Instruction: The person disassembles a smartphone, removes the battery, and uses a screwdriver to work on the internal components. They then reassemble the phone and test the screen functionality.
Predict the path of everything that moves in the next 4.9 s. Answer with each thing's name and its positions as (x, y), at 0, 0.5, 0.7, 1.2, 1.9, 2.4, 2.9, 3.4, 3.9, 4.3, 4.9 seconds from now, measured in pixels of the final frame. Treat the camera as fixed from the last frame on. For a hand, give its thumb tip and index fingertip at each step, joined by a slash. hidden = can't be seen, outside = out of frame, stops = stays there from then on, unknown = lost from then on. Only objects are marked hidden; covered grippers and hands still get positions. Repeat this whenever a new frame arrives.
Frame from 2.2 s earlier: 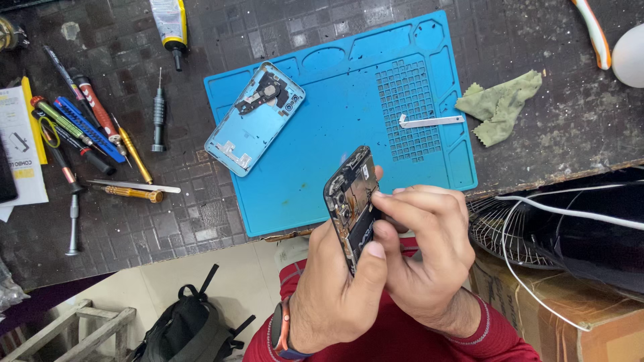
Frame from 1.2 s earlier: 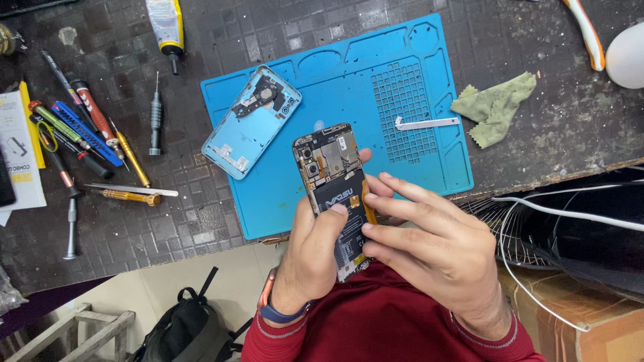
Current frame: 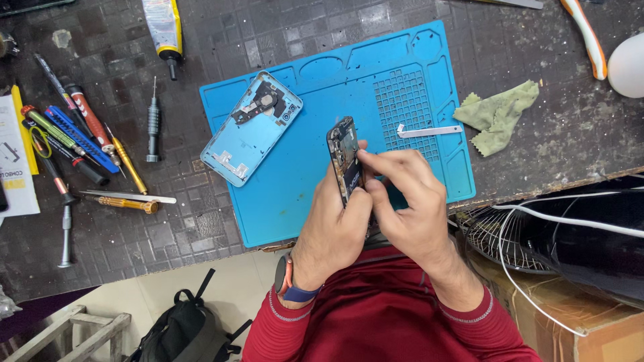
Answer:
opened smartphone body: (346, 169) (351, 170) (351, 170) (350, 170) (350, 169) (346, 169) (350, 169) (345, 213) (379, 242) (381, 236) (378, 244)
left hand: (356, 189)/(358, 146) (363, 189)/(359, 146) (366, 188)/(357, 144) (368, 185)/(358, 148) (369, 184)/(358, 149) (362, 187)/(358, 150) (360, 193)/(358, 148) (379, 234)/(348, 167) (352, 240)/(347, 221) (349, 240)/(351, 220) (357, 235)/(349, 222)
right hand: (372, 179)/(365, 153) (377, 175)/(367, 155) (376, 183)/(368, 154) (374, 170)/(366, 153) (371, 174)/(366, 153) (366, 182)/(362, 154) (377, 174)/(367, 156) (379, 221)/(372, 203) (422, 232)/(399, 228) (419, 229)/(402, 225) (418, 233)/(400, 231)

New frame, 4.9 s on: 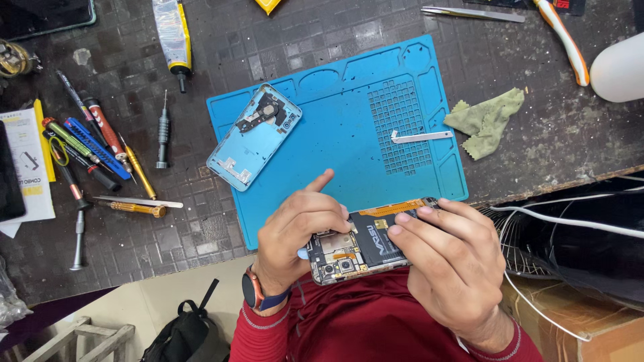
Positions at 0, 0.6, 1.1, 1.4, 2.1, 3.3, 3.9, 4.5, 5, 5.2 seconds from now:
opened smartphone body: (374, 240) (355, 244) (351, 186) (341, 174) (345, 175) (341, 173) (340, 175) (338, 173) stops
long steel tweezers: (473, 14) (473, 14) (473, 14) (473, 14) (473, 14) (473, 14) (473, 14) (466, 5) (429, 72) (411, 90)
left hand: (355, 234)/(347, 219) (346, 223)/(338, 219) (323, 160)/(349, 160) (327, 150)/(348, 145) (333, 153)/(347, 148) (330, 150)/(344, 148) (329, 151)/(346, 146) (326, 150)/(343, 140) (323, 150)/(342, 140) (320, 148)/(340, 140)
right hand: (413, 230)/(395, 226) (412, 237)/(390, 225) (356, 215)/(365, 183) (383, 164)/(374, 158) (373, 166)/(368, 164) (368, 163)/(364, 163) (366, 164)/(361, 163) (450, 22)/outside (449, 35)/(480, 26) (419, 91)/(444, 53)

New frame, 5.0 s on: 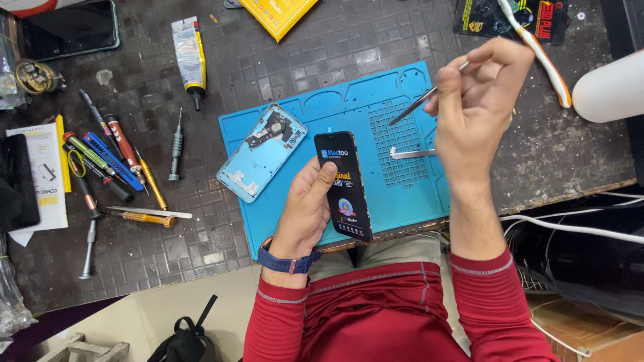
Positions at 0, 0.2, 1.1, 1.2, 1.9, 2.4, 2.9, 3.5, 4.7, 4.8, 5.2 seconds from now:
long steel tweezers: (429, 95) (414, 110) (403, 144) (420, 143) (420, 165) (413, 179) stops
left hand: (331, 164)/(348, 156) (329, 162)/(347, 156) (323, 158)/(339, 151) (322, 158)/(335, 152) (320, 163)/(330, 159) (325, 163)/(333, 158) stops
right hand: (445, 65)/(472, 58) (419, 112)/(441, 80) (432, 128)/(428, 123) (405, 144)/(427, 121) (384, 164)/(388, 146) (375, 177)/(389, 172) stops

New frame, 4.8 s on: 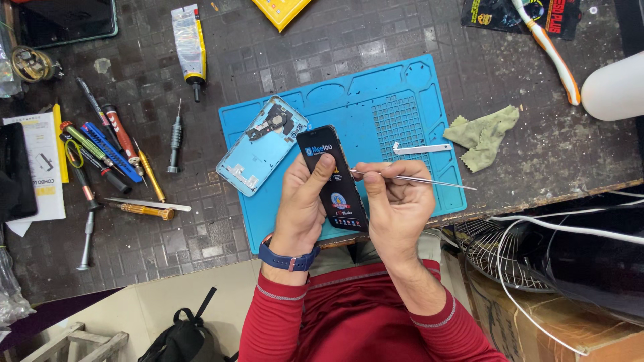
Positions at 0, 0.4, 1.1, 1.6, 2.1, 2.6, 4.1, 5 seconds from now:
opened smartphone body: (333, 179) (333, 180) (333, 180) (333, 173) (342, 174) (347, 181) (322, 179) (352, 176)
long steel tweezers: (415, 179) (414, 180) (418, 176) (374, 181) (380, 175) (381, 178) (471, 117) (473, 116)
flat white pry strip: (424, 149) (424, 149) (424, 149) (424, 149) (424, 149) (424, 149) (424, 149) (431, 138)
left hand: (327, 156)/(334, 153) (326, 157)/(333, 153) (325, 157)/(335, 153) (326, 155)/(334, 144) (319, 157)/(338, 147) (323, 164)/(342, 157) (305, 156)/(343, 132) (364, 166)/(358, 149)
right hand: (369, 174)/(386, 170) (369, 174)/(385, 170) (379, 172)/(393, 164) (355, 194)/(364, 189) (367, 188)/(367, 191) (366, 193)/(364, 190) (480, 141)/(475, 108) (433, 142)/(443, 145)

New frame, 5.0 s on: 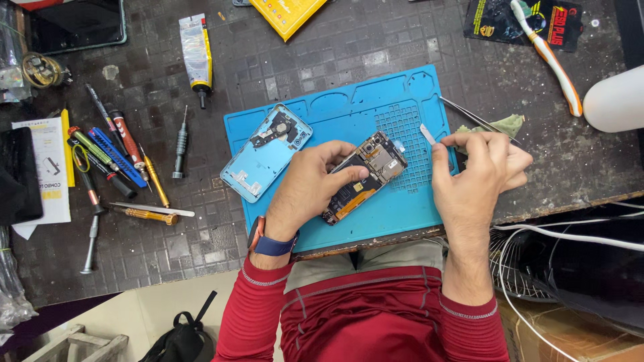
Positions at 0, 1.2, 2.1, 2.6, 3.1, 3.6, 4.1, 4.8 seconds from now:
opened smartphone body: (357, 179) (347, 196) (339, 197) (339, 197) (339, 197) (348, 194) stops
small black speaker module: (271, 135) (271, 135) (267, 126) (298, 136) (332, 157) (402, 169) (415, 176) (416, 176)
left hand: (369, 170)/(362, 153) (353, 193)/(345, 171) (261, 154)/(241, 131) (290, 151)/(277, 134) (316, 177)/(305, 153) (358, 219)/(337, 167) (357, 219)/(338, 176) (360, 221)/(341, 171)
right hand: (436, 148)/(445, 150) (357, 155)/(355, 138) (280, 131)/(282, 116) (314, 126)/(301, 119) (334, 157)/(329, 146) (403, 172)/(390, 157) (415, 178)/(403, 163) (419, 182)/(420, 163)

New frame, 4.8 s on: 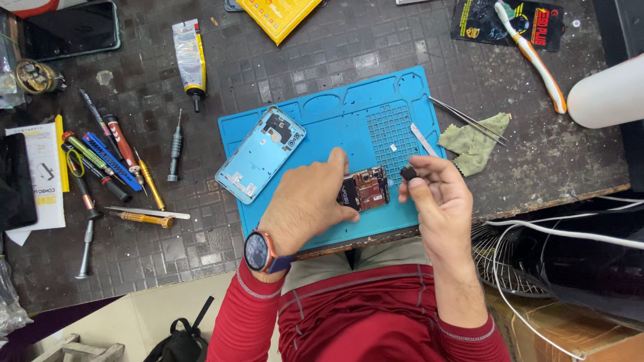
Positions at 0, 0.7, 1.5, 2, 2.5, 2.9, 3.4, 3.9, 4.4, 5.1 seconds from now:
opened smartphone body: (342, 193) (327, 150) (331, 150) (323, 153) (373, 164) (368, 162) (359, 181) (352, 191) (348, 194) (346, 186)
small black speaker module: (410, 174) (377, 203) (356, 192) (356, 192) (427, 148) (403, 138) (363, 179) (353, 192) (349, 195) (370, 178)
left hand: (355, 220)/(336, 171) (331, 140)/(341, 124) (339, 142)/(342, 124) (327, 143)/(332, 128) (358, 181)/(349, 161) (352, 163)/(341, 136) (353, 178)/(349, 163) (341, 188)/(335, 178) (332, 192)/(330, 177) (354, 168)/(350, 162)
right hand: (412, 180)/(413, 162) (380, 205)/(401, 191) (353, 196)/(376, 174) (356, 191)/(387, 167) (427, 147)/(420, 134) (389, 141)/(394, 126) (352, 191)/(367, 164) (364, 203)/(369, 184) (358, 213)/(365, 183) (377, 201)/(377, 181)

